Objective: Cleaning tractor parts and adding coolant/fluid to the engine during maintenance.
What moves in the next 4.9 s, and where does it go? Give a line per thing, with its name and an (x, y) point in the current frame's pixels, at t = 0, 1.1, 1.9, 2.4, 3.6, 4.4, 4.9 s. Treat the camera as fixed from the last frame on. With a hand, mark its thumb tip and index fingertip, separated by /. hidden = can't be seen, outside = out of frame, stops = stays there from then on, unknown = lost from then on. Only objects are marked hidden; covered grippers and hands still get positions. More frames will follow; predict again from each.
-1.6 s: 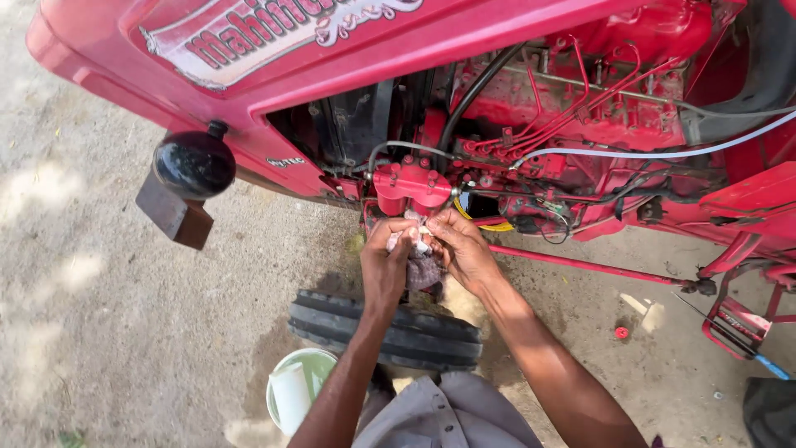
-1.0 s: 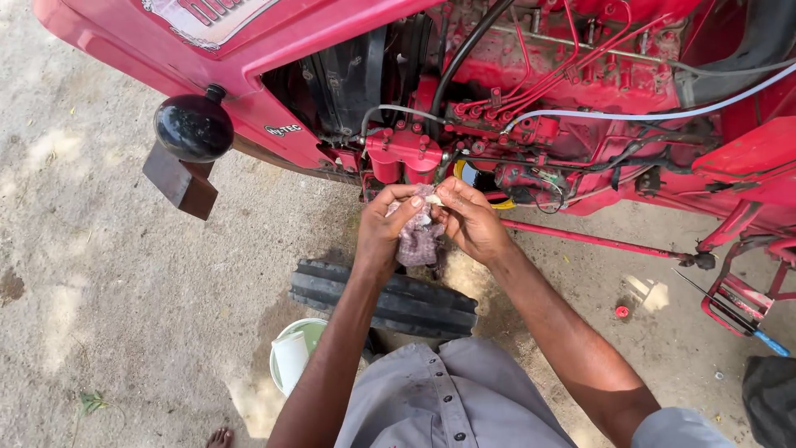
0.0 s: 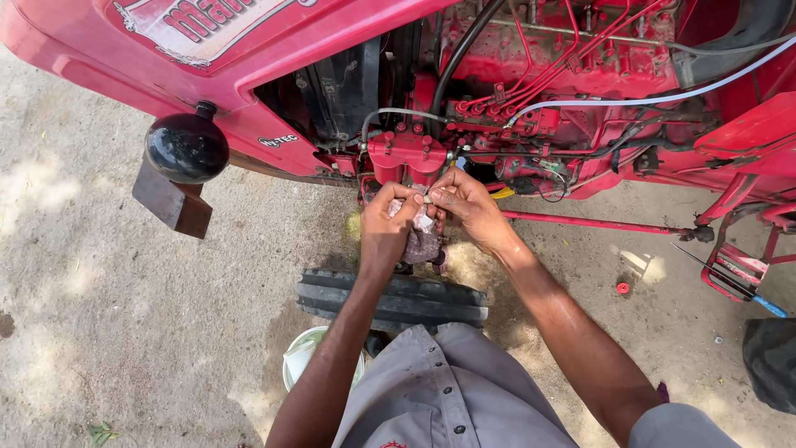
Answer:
purple checked rag: (420, 234) (402, 230) (442, 239) (530, 239) outside outside outside
small white plastic filter: (427, 199) (422, 206) (449, 201) (562, 198) outside hidden hidden
left hand: (417, 197)/(415, 199) (391, 199)/(393, 198) (445, 207)/(445, 203) (561, 201)/(562, 196) outside outside outside
right hand: (438, 188)/(437, 191) (421, 218)/(421, 204) (458, 209)/(463, 206) (569, 205)/(566, 200) outside outside outside

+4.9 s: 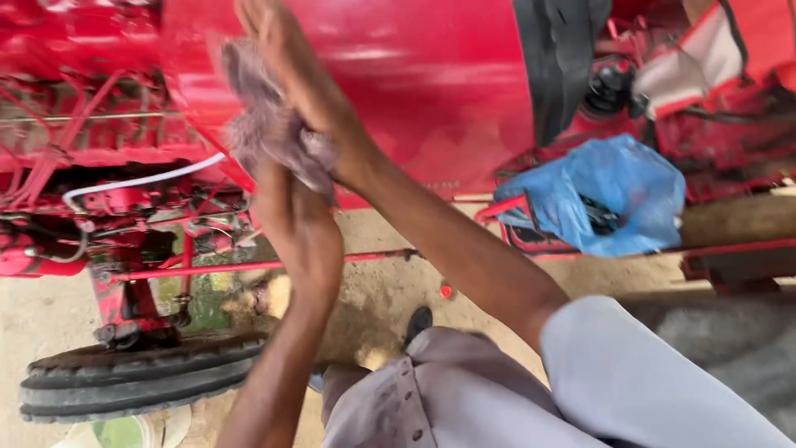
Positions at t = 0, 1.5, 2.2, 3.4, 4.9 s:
purple checked rag: (274, 122) (10, 381) outside (48, 353) (48, 353)
white cylindrical plastic container: (82, 438) (82, 438) (82, 438) (44, 436) outside
left hand: (309, 134)/(290, 90) outside/(15, 366) outside outside/(17, 447) outside
right hand: (297, 68)/(269, 21) outside/(1, 357) outside (47, 438)/(70, 405) outside

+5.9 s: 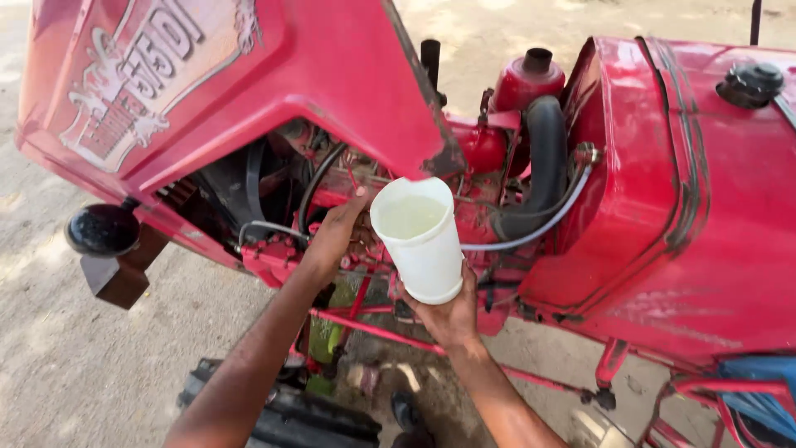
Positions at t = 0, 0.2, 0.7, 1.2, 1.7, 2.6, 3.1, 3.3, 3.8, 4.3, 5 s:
white cylindrical plastic container: (419, 239) (435, 179) (341, 61) (306, 17) (304, 19) (300, 15) (300, 5) (299, 2) outside outside outside
left hand: (359, 191)/(378, 223) (348, 157)/(361, 160) (295, 102)/(294, 101) (287, 97)/(265, 70) (283, 102)/(258, 73) (282, 104)/(252, 67) (275, 107)/(246, 67) (272, 104)/(247, 66) (287, 108)/(258, 75) stops
right hand: (465, 260)/(434, 247) (468, 203)/(441, 192) (400, 69)/(372, 72) (362, 10)/(342, 18) (346, 9)/(334, 23) outside/(340, 17) outside/(341, 5) outside/(344, 4) outside outside outside

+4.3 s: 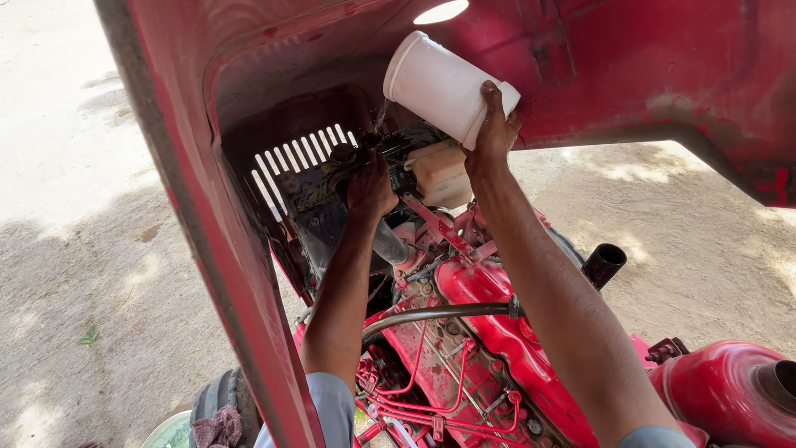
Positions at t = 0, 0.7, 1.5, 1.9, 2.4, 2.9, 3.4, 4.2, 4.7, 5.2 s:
white cylindrical plastic container: (448, 90) (445, 81) (444, 80) (440, 80) (441, 75) (432, 73) (418, 76) (469, 119) (467, 109) (453, 115)
left hand: (393, 197)/(378, 151) (389, 194)/(378, 148) (389, 193)/(378, 148) (390, 194)/(377, 149) (391, 196)/(376, 150) (389, 193)/(375, 148) (390, 193)/(376, 147) (378, 176)/(372, 153) (376, 177)/(372, 167) (333, 109)/(332, 107)
right hand: (485, 83)/(504, 95) (480, 76)/(508, 90) (473, 69)/(514, 79) (468, 67)/(514, 74) (462, 62)/(517, 64) (448, 57)/(514, 52) (419, 68)/(490, 33) (502, 126)/(545, 132) (507, 88)/(554, 68) (503, 99)/(525, 91)

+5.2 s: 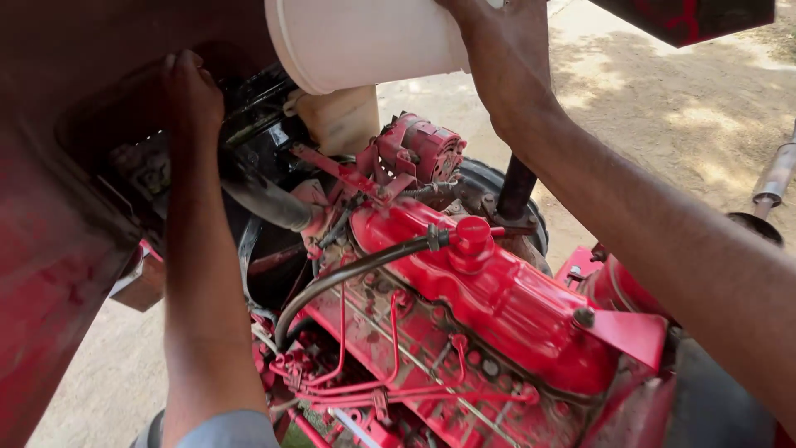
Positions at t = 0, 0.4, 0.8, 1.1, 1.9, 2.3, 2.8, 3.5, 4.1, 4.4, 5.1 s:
white cylindrical plastic container: (373, 37) (331, 33) (299, 10) outside outside outside outside outside outside outside (363, 0)
left hand: (203, 69)/(200, 66) (226, 91)/(227, 80) (232, 84)/(225, 66) (226, 97)/(229, 92) (224, 65)/(223, 91) (223, 52)/(216, 79) (244, 56)/(245, 56) (258, 85)/(234, 89) (248, 67)/(229, 108) (236, 52)/(239, 63) (229, 47)/(211, 74)

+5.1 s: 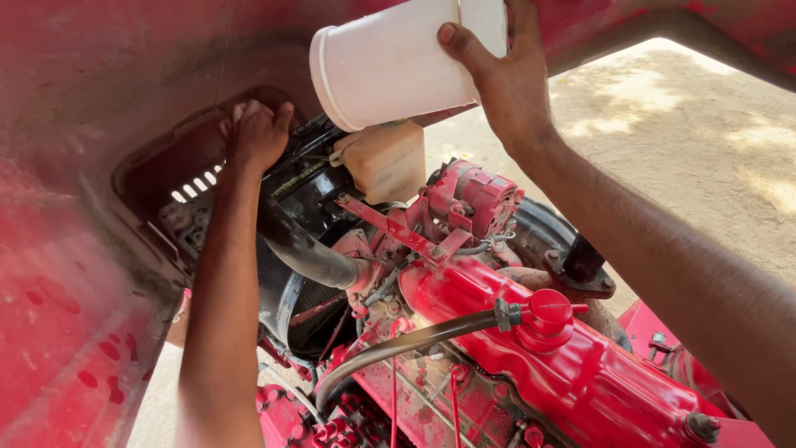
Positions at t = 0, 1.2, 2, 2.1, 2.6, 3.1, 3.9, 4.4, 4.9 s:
white cylindrical plastic container: (408, 60) (405, 56) (382, 68) (387, 65) (406, 63) (398, 156) outside outside outside
left hand: (288, 109)/(272, 132) (301, 128)/(289, 143) (289, 125)/(282, 145) (275, 114)/(279, 143) (239, 95)/(273, 137) (301, 211)/(301, 178) outside outside outside
right hand: (443, 32)/outside (439, 36)/outside (411, 49)/outside (418, 45)/(470, 0) (441, 42)/(491, 2) (435, 105)/(471, 81) outside outside outside

